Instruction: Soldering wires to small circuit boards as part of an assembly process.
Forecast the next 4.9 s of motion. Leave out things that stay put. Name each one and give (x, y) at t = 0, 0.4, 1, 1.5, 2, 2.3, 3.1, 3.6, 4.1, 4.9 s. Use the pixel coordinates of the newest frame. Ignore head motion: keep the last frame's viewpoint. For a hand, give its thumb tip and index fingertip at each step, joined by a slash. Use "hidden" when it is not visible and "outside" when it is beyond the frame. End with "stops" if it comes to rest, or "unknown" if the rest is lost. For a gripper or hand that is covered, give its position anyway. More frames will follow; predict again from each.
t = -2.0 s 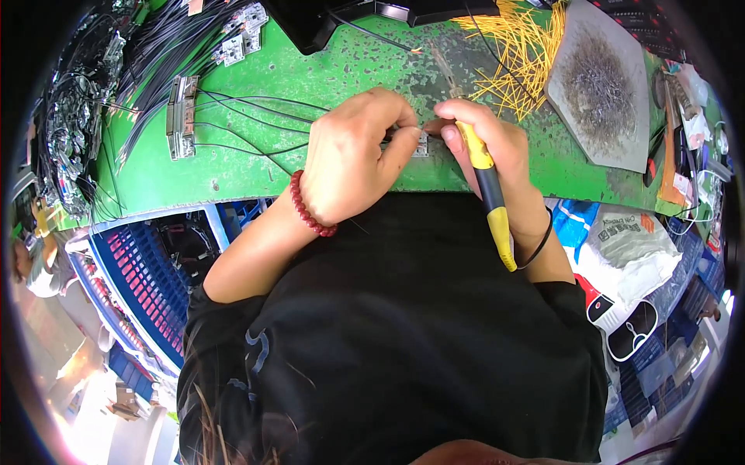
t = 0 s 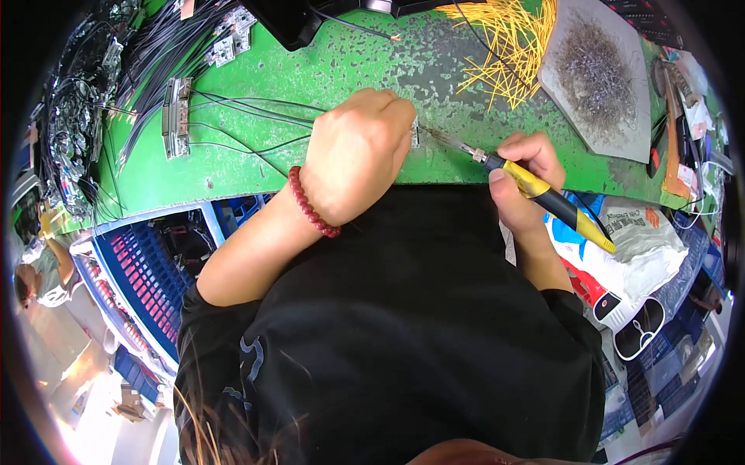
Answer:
yellow and black soldering iron: (532, 187) (531, 185) (533, 186) (533, 184) (504, 164) (470, 149) (462, 153) (460, 158) (522, 167) (513, 156)
small square circuit board: (413, 133) (415, 134) (416, 134) (416, 133) (404, 131) (406, 135) (400, 131) (401, 131) (417, 136) (434, 139)
long circuit board with black wires: (176, 119) (176, 119) (176, 119) (176, 119) (180, 114) (182, 112) (195, 116) (181, 134) stops
left hand: (400, 129)/(396, 129) (404, 124)/(396, 124) (404, 122)/(396, 123) (403, 124)/(396, 123) (203, 116)/(202, 110) (173, 120)/(172, 114) (180, 116)/(179, 111) (37, 179)/(35, 156) (366, 126)/(372, 115) (406, 130)/(406, 124)
right hand: (488, 169)/(507, 154) (485, 171)/(503, 156) (484, 172)/(503, 156) (491, 170)/(509, 152) (464, 130)/(463, 117) (447, 150)/(432, 154) (440, 142)/(413, 133) (438, 142)/(416, 133) (458, 143)/(485, 101) (444, 129)/(467, 90)

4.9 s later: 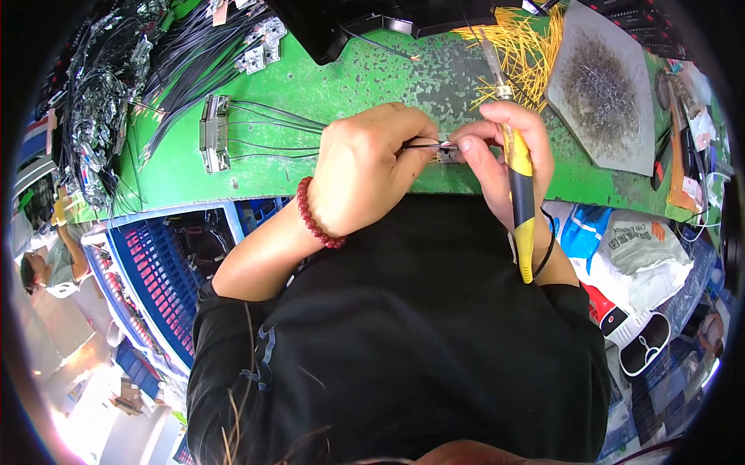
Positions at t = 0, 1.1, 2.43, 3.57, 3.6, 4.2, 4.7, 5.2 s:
yellow and black soldering iron: (519, 169) (510, 173) (464, 157) (639, 214) (638, 212) (634, 205) (609, 202) (540, 200)
small square circuit board: (448, 152) (444, 150) (439, 149) (427, 135) (427, 135) (429, 136) (439, 135) (437, 134)
left hand: (423, 143)/(423, 138) (429, 149)/(424, 143) (420, 160)/(421, 153) (412, 149)/(416, 145) (412, 149)/(416, 146) (415, 150)/(417, 147) (423, 150)/(428, 141) (424, 147)/(426, 138)
right hand: (457, 143)/(478, 109) (447, 149)/(469, 106) (442, 147)/(430, 128) (630, 176)/(634, 172) (628, 174)/(633, 171) (624, 169)/(628, 164) (592, 178)/(595, 162) (506, 185)/(516, 171)

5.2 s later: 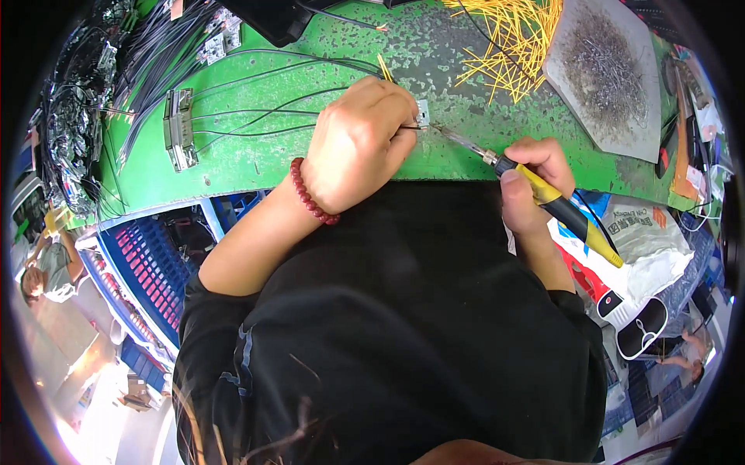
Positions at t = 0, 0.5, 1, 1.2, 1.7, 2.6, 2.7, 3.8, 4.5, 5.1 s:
yellow and black soldering iron: (538, 188) (530, 188) (538, 186) (540, 187) (539, 185) (534, 179) (533, 177) (496, 142) (500, 148) (492, 145)
left hand: (405, 127)/(406, 119) (405, 126)/(408, 118) (404, 126)/(408, 118) (404, 128)/(405, 120) (408, 118)/(404, 108) (409, 114)/(402, 110) (409, 115)/(401, 111) (407, 116)/(402, 108) (411, 115)/(410, 104) (408, 116)/(405, 109)
right hand: (499, 170)/(511, 155) (484, 169)/(497, 153) (496, 167)/(509, 152) (499, 166)/(511, 151) (499, 161)/(511, 147) (491, 154)/(501, 141) (491, 153)/(502, 140) (441, 106)/(451, 74) (447, 115)/(452, 84) (442, 114)/(446, 84)

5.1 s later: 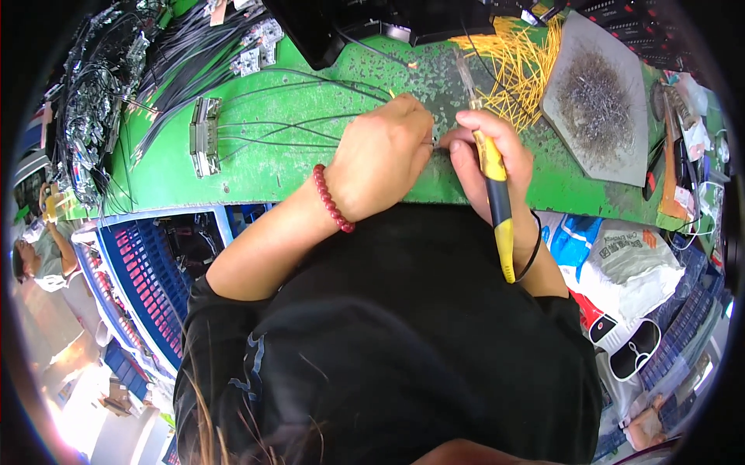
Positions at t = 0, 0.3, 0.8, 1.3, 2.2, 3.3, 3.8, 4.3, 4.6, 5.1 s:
yellow and black soldering iron: (494, 172) (491, 170) (480, 168) (519, 174) (533, 197) (535, 197) (535, 195) (532, 190) (533, 191) (539, 197)
right hand: (452, 144)/(457, 117) (454, 136)/(461, 114) (442, 145)/(443, 114) (482, 146)/(484, 115) (492, 178)/(506, 166) (496, 179)/(510, 168) (495, 177)/(509, 167) (492, 173)/(506, 162) (492, 173)/(506, 162) (503, 174)/(518, 162)

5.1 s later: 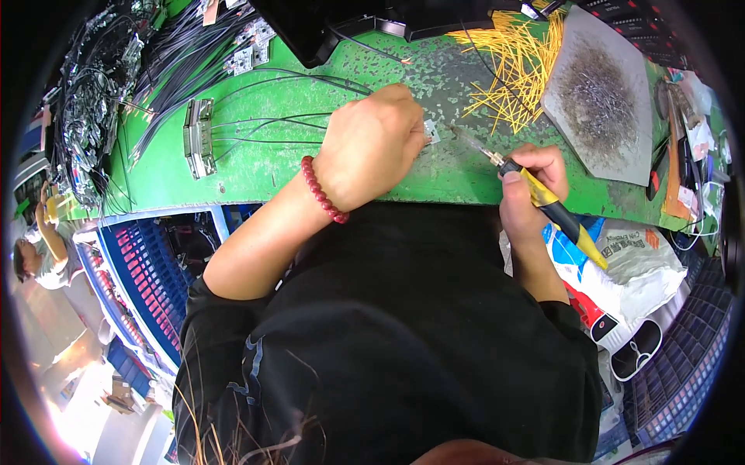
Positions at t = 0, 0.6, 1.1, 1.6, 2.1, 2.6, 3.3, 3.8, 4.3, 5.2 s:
yellow and black soldering iron: (539, 194) (459, 165) (538, 166) (551, 174) (496, 149) (465, 117) (469, 133) (478, 126) (469, 120) (469, 115)
small square circuit board: (431, 131) (420, 140) (412, 135) stops
black plastic housing: (359, 14) (359, 14) (359, 14) outside outside stops
left hand: (415, 133)/(406, 132) (293, 145)/(276, 95) (307, 14)/outside outside (391, 88)/(390, 82) (395, 97)/(394, 85) (388, 88)/(386, 83) (391, 89)/(386, 89) (391, 92)/(384, 84) (393, 94)/(387, 90)
right hand: (501, 170)/(517, 158) (437, 145)/(428, 134) (505, 117)/(521, 107) (522, 127)/(535, 111) (450, 113)/(460, 86) (417, 95)/(425, 58) (425, 98)/(435, 70) (432, 92)/(442, 64) (424, 86)/(434, 62) (411, 90)/(424, 60)

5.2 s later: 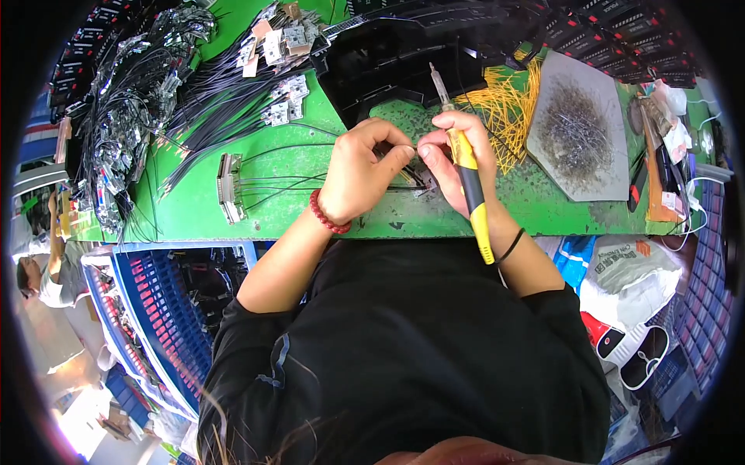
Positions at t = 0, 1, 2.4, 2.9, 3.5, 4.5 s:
yellow and black soldering iron: (467, 166) (455, 200) (527, 192) (602, 230) (606, 227) (620, 233)
small square circuit board: (425, 186) (423, 180) (426, 164) stops
right hand: (421, 148)/(431, 124) (433, 189)/(427, 165) (513, 181)/(502, 140) (587, 201)/(593, 199) (591, 195)/(595, 197) (611, 203)/(613, 208)

